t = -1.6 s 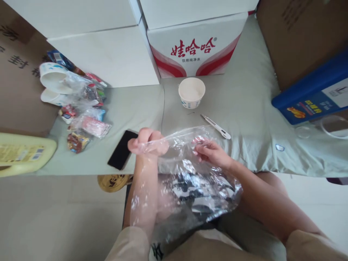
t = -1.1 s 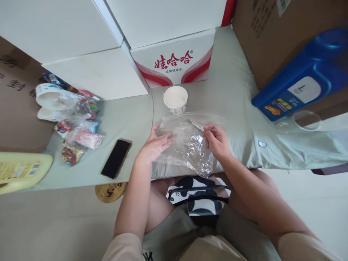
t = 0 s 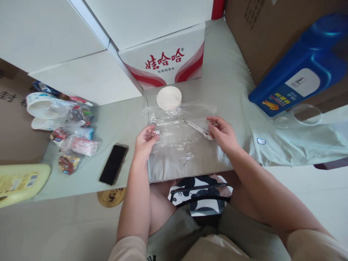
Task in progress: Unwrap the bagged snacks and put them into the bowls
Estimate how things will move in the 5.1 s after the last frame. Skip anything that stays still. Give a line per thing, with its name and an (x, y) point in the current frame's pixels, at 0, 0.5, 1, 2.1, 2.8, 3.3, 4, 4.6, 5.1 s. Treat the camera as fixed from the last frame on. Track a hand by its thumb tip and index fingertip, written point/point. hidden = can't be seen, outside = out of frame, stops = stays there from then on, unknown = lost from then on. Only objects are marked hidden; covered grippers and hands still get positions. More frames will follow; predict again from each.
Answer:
clear plastic wrap sheet: (181, 132) (179, 134) (185, 145) (190, 157) (175, 140) (176, 142) (180, 143) stops
left hand: (160, 136)/(155, 128) (157, 135)/(152, 137) (150, 131)/(147, 138) (174, 141)/(169, 134) (177, 142)/(181, 132) (181, 145)/(179, 136) (166, 137)/(167, 142) (169, 133)/(170, 143) (175, 141)/(174, 141)
right hand: (208, 126)/(206, 121) (211, 128)/(210, 128) (211, 133)/(212, 134) (183, 143)/(185, 133) (183, 137)/(189, 138) (186, 140)/(181, 136) (192, 139)/(196, 141) (193, 131)/(196, 143) (190, 135)/(192, 135)

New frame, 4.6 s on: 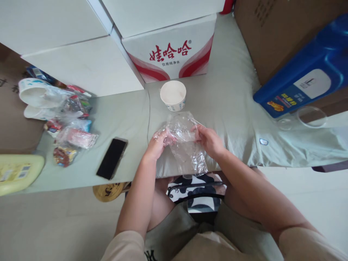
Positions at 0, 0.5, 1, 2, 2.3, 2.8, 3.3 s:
left hand: (171, 129)/(172, 139) (178, 137)/(176, 137) (177, 135)/(174, 135) (176, 140)/(173, 135) (175, 136)/(168, 124) (179, 137)/(175, 132) (167, 134)/(168, 134)
right hand: (196, 128)/(199, 140) (194, 131)/(194, 132) (192, 135)/(191, 132) (187, 144)/(188, 122) (192, 134)/(195, 119) (189, 137)/(191, 129) (198, 132)/(196, 135)

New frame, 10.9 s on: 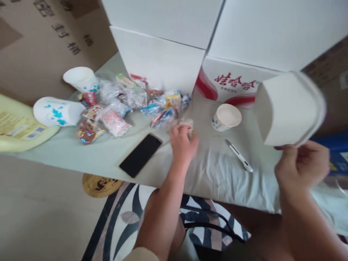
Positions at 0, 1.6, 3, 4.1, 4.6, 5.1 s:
white utility knife: hidden (254, 165) (263, 147) (246, 153) (242, 150) (239, 154)
yellow snack packet: (184, 128) (213, 149) (226, 142) (227, 157) (229, 146) (227, 145)
clear plastic snack wrapping: (184, 126) (216, 155) (228, 142) (228, 157) (229, 148) (228, 146)
left hand: (193, 135)/(191, 130) (210, 133)/(223, 135) (231, 144)/(220, 130) (226, 160)/(228, 139) (230, 156)/(232, 139) unknown

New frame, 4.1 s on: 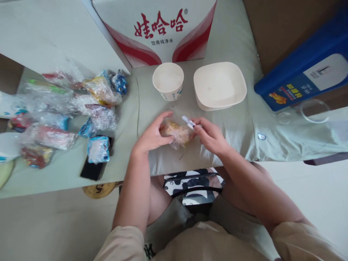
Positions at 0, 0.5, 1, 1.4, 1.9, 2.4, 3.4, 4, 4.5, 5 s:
white utility knife: (188, 123) (189, 119) (193, 124) (196, 125) hidden hidden hidden hidden hidden hidden
yellow snack packet: (176, 133) (178, 119) (175, 118) (173, 118) (179, 123) (179, 123) (179, 126) (179, 126) (179, 129) (181, 130)
clear plastic snack wrapping: (177, 133) (179, 121) (176, 120) (174, 119) (176, 123) (177, 125) (178, 132) (174, 132) (176, 136) (172, 136)
left hand: (174, 137)/(173, 113) (183, 129)/(179, 111) unknown
right hand: (193, 126)/(190, 129) (192, 125)/(189, 127) (196, 127)/(194, 126) (195, 129)/(193, 123) (196, 130)/(192, 126) (201, 131)/(196, 133) (190, 134)/(181, 128) (191, 134)/(181, 124) (189, 130)/(183, 126) (189, 134)/(182, 121)

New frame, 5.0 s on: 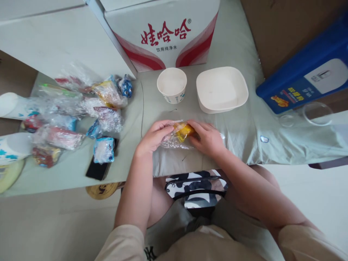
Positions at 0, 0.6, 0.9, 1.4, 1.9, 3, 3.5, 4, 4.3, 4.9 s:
yellow snack packet: (184, 132) (188, 129) (190, 126) (193, 130) (233, 101) (213, 105) (217, 104) stops
clear plastic snack wrapping: (175, 138) (176, 138) (176, 134) (174, 132) (182, 133) (183, 135) (183, 133) (188, 139) (186, 139) (183, 137)
left hand: (177, 128)/(180, 126) (175, 122)/(175, 127) (171, 120)/(165, 126) (160, 115)/(157, 123) (158, 118)/(157, 124) (163, 120)/(161, 126) (173, 122)/(169, 128) (181, 131)/(175, 125) (171, 117)/(168, 122) (162, 113)/(160, 119)
right hand: (192, 136)/(185, 123) (192, 136)/(187, 120) (194, 133)/(189, 118) (194, 136)/(189, 119) (233, 107)/(216, 101) (217, 111)/(214, 104) (197, 136)/(192, 123) (203, 124)/(201, 123) (204, 125)/(201, 123) (203, 128)/(200, 125)

